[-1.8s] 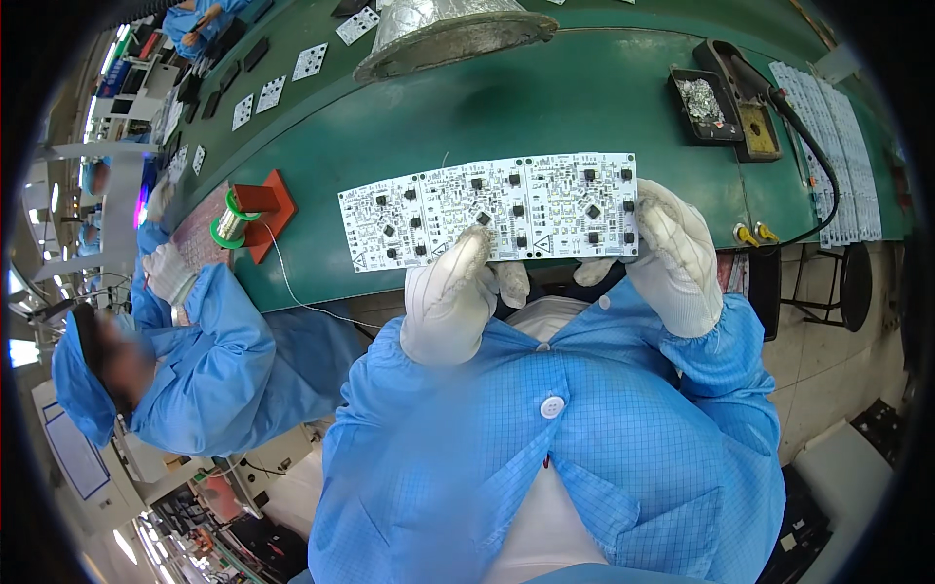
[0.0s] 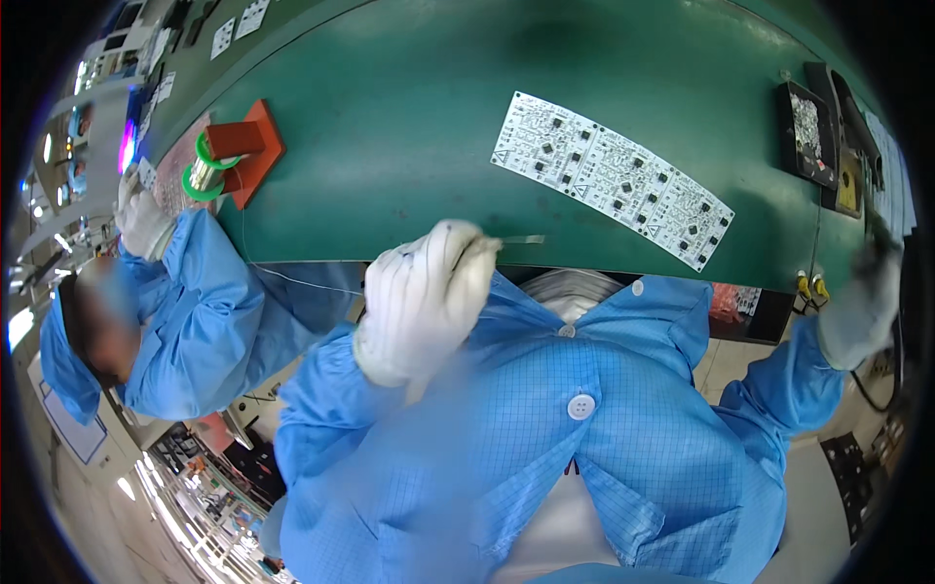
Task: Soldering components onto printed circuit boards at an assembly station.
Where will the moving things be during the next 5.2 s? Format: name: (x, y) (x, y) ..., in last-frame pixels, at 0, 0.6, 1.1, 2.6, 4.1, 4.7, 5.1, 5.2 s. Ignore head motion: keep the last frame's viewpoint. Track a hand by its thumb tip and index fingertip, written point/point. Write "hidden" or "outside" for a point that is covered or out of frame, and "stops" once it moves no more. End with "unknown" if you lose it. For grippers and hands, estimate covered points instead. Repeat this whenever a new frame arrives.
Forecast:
white circuit board panel: (617, 178) (617, 178) (617, 178) (617, 178) (617, 178) (650, 197) (641, 198) (640, 201)
black-handled soldering iron: (871, 212) (757, 199) (748, 197) (696, 136) (895, 237) (881, 168) stops
thin solder wire: (343, 291) (367, 271) (371, 270) (366, 267) (331, 305) (331, 285) (322, 312) (326, 323)
left hand: (484, 256)/(485, 242) (598, 177)/(586, 173) (603, 185)/(592, 178) (557, 152)/(544, 147) (474, 166)/(477, 163) (571, 237)/(543, 175) (559, 258)/(487, 197) (546, 236)/(457, 178)
right hand: (883, 257)/(886, 231) (751, 213)/(746, 187) (741, 207)/(736, 184) (684, 163)/(685, 148) (904, 274)/(900, 246) (867, 196)/(854, 172) (790, 241)/(758, 204) (791, 246)/(762, 206)

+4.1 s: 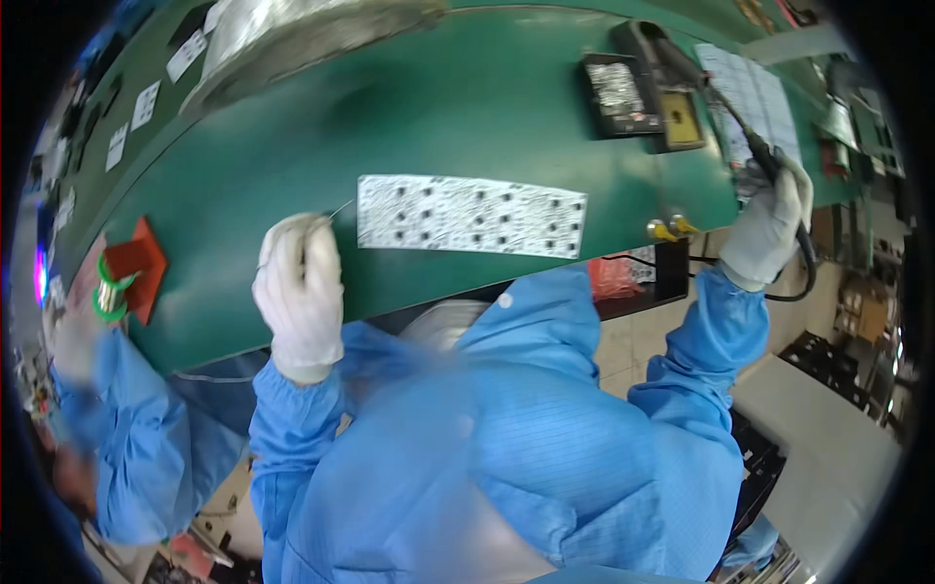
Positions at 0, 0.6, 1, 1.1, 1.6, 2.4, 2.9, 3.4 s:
white circuit board panel: (472, 215) (486, 211) (466, 214) (461, 218) (444, 218) (464, 210) (465, 211) (457, 228)
black-handled soldering iron: (757, 145) (720, 88) stops
thin solder wire: (234, 380) (231, 363) (224, 385) (227, 392) (217, 393) (218, 405) (224, 406) (225, 395)
left hand: (324, 231)/(325, 227) (427, 270)/(381, 223) (412, 291)/(326, 256) (384, 275)/(298, 247) (278, 262)/(267, 243) (295, 273)/(279, 257) (302, 275)/(285, 259) (333, 265)/(309, 256)
right hand: (786, 174)/(774, 152) (720, 124)/(704, 110) (629, 198)/(589, 179) (629, 203)/(591, 179) (635, 200)/(584, 172) (609, 213)/(601, 168) (620, 199)/(593, 159) (699, 143)/(692, 114)

